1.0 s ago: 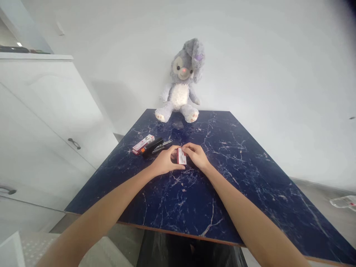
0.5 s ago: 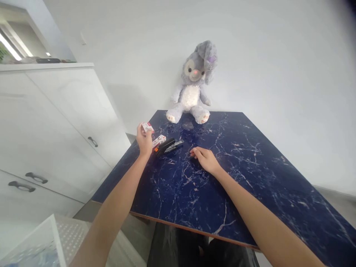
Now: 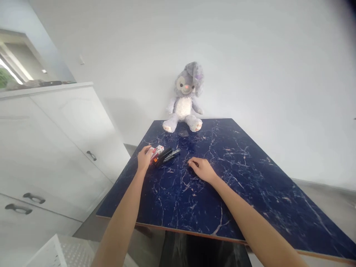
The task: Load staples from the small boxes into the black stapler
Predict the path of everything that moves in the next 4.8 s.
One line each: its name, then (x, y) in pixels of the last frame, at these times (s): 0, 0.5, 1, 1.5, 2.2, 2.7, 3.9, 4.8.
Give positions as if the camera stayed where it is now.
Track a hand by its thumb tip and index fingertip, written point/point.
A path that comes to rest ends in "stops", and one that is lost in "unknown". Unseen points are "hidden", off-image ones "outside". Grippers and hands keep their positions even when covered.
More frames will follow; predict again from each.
black stapler with orange button: (167, 156) (167, 157) (166, 161) (172, 161) (173, 160) (172, 158) (169, 162) (167, 158)
long red and white staple box: (154, 156) (154, 156) (160, 164) (165, 171) (166, 167) (165, 165) (162, 163) (153, 168)
left hand: (151, 150)/(150, 147) (155, 154)/(154, 149) (156, 156)/(157, 150) (164, 159)/(167, 153) (157, 158)/(159, 152) (166, 166)/(166, 155) (160, 158)/(158, 151) (161, 159)/(165, 152)
right hand: (190, 162)/(188, 165) (181, 160)/(183, 147) (175, 165)/(175, 150) (177, 161)/(176, 151) (170, 166)/(173, 152) (169, 164)/(173, 153) (170, 173)/(169, 157) (170, 163)/(170, 152)

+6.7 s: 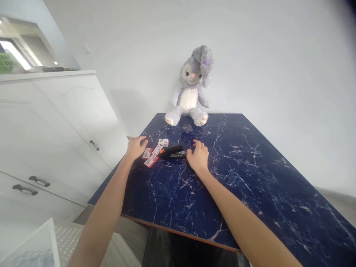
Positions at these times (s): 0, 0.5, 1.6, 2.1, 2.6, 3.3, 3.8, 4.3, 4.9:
black stapler with orange button: (172, 152) (173, 152) (172, 154) (174, 153) (172, 153) (172, 154) (187, 164) (204, 164) (205, 166)
long red and white staple box: (151, 160) (151, 160) (151, 160) (154, 169) (154, 168) (165, 167) (172, 167) (178, 173) (176, 179)
small white staple box with dark picture: (164, 142) (164, 142) (164, 142) (164, 142) (164, 142) (164, 142) (176, 143) hidden hidden
small white staple box with red border: (157, 150) (157, 150) (157, 150) (157, 150) (157, 150) (157, 150) (157, 150) (207, 168) (199, 165)
left hand: (149, 141)/(149, 138) (161, 152)/(163, 151) (161, 145)/(163, 144) (166, 152)/(171, 146) (159, 159)/(167, 148) (166, 151)/(169, 145) (179, 153)/(180, 144) (190, 155)/(196, 154) (195, 174)/(198, 164)
right hand: (191, 150)/(192, 141) (185, 154)/(183, 145) (184, 151)/(184, 142) (183, 155)/(182, 145) (179, 159)/(179, 141) (178, 160)/(178, 141) (193, 168)/(193, 160) (212, 167)/(213, 164) (213, 167)/(217, 167)

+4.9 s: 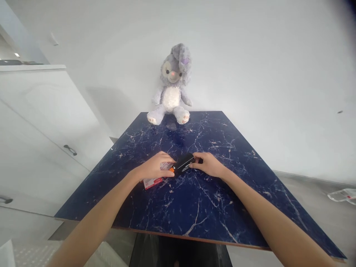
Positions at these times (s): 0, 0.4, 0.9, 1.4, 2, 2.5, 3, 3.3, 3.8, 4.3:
black stapler with orange button: (183, 165) (183, 162) (183, 162) (195, 163) (195, 163) (180, 167) (182, 165) stops
long red and white staple box: (152, 182) (152, 182) (152, 182) (152, 182) (152, 182) (165, 189) (182, 181) (178, 185) (166, 180) (177, 186)
small white staple box with red border: (165, 166) (163, 164) (163, 154) (182, 162) (167, 157) (164, 159) stops
left hand: (173, 173)/(177, 163) (167, 161)/(170, 158) (165, 160)/(168, 144) (176, 164)/(179, 151) (163, 155)/(160, 155) (158, 197)/(164, 190) (170, 184)/(171, 171) (169, 186)/(171, 178) (155, 181)/(156, 174) (174, 190)/(173, 176)
right hand: (191, 165)/(195, 164) (194, 168)/(197, 165) (200, 164)/(196, 156) (187, 171)/(185, 160) (190, 166)/(184, 159) (189, 173)/(183, 170) (181, 190)/(175, 174) (179, 198)/(171, 178) (182, 189)/(177, 171) (176, 203)/(168, 175)

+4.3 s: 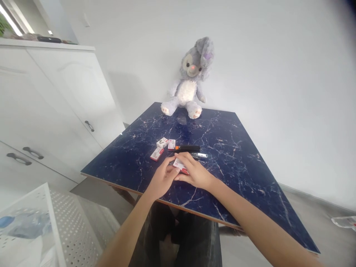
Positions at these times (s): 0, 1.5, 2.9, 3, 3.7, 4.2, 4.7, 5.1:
long red and white staple box: (157, 154) (176, 163) (170, 161) (170, 162) (170, 163) (167, 161) (168, 159) (174, 163)
long red and white staple box: (181, 166) (185, 176) stops
left hand: (178, 167)/(179, 158) (170, 166)/(172, 155) (163, 159)/(166, 155) (163, 159)/(166, 156) (163, 159)/(166, 156) (162, 158)/(164, 155) (162, 158)/(165, 153) (167, 163)/(171, 156)
right hand: (178, 178)/(175, 155) (180, 168)/(175, 157) (184, 162)/(179, 158) (184, 162)/(180, 158) (182, 165)/(182, 164) (189, 153)/(189, 152) (189, 154)/(184, 154) (184, 158)/(180, 157)

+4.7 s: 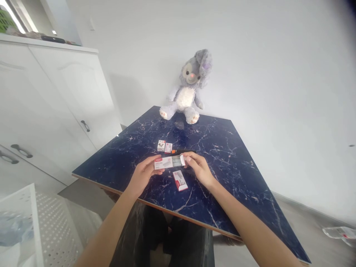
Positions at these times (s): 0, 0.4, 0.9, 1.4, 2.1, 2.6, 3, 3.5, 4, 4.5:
black stapler with orange button: (181, 153) (181, 153) (181, 153) (181, 153) (188, 154) (187, 153) (185, 153) (190, 154) (189, 153) (188, 155)
long red and white staple box: (164, 162) (169, 166) (169, 165) (167, 168) stops
left hand: (158, 162)/(162, 156) (163, 167)/(167, 159) (168, 177)/(169, 160) (166, 165)/(167, 157) (180, 157)/(183, 147) (180, 156)/(182, 147) (178, 159)/(180, 146) (187, 163)/(189, 150) (191, 168)/(189, 149) (167, 151)/(171, 142)
right hand: (185, 158)/(181, 158) (180, 162)/(176, 161) (176, 169)/(172, 158) (198, 148)/(197, 146) (198, 157)/(195, 158) (198, 158)/(197, 158) (195, 161)/(197, 153) (194, 160)/(195, 142) (192, 161)/(191, 144) (189, 174)/(195, 143)

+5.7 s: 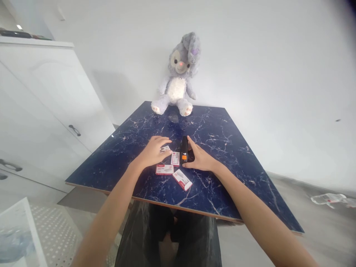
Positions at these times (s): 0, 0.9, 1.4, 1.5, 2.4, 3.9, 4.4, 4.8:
long red and white staple box: (165, 170) (165, 170) (165, 170) (165, 170) (165, 170) (172, 170) stops
long red and white staple box: (182, 179) (179, 163) (175, 156) (175, 158) (177, 155) stops
left hand: (172, 152)/(174, 145) (183, 172)/(185, 160) (176, 166)/(178, 155) (176, 166)/(177, 156) (177, 163)/(176, 159) (176, 166)/(179, 167) (173, 165)/(178, 166) (175, 163)/(179, 162)

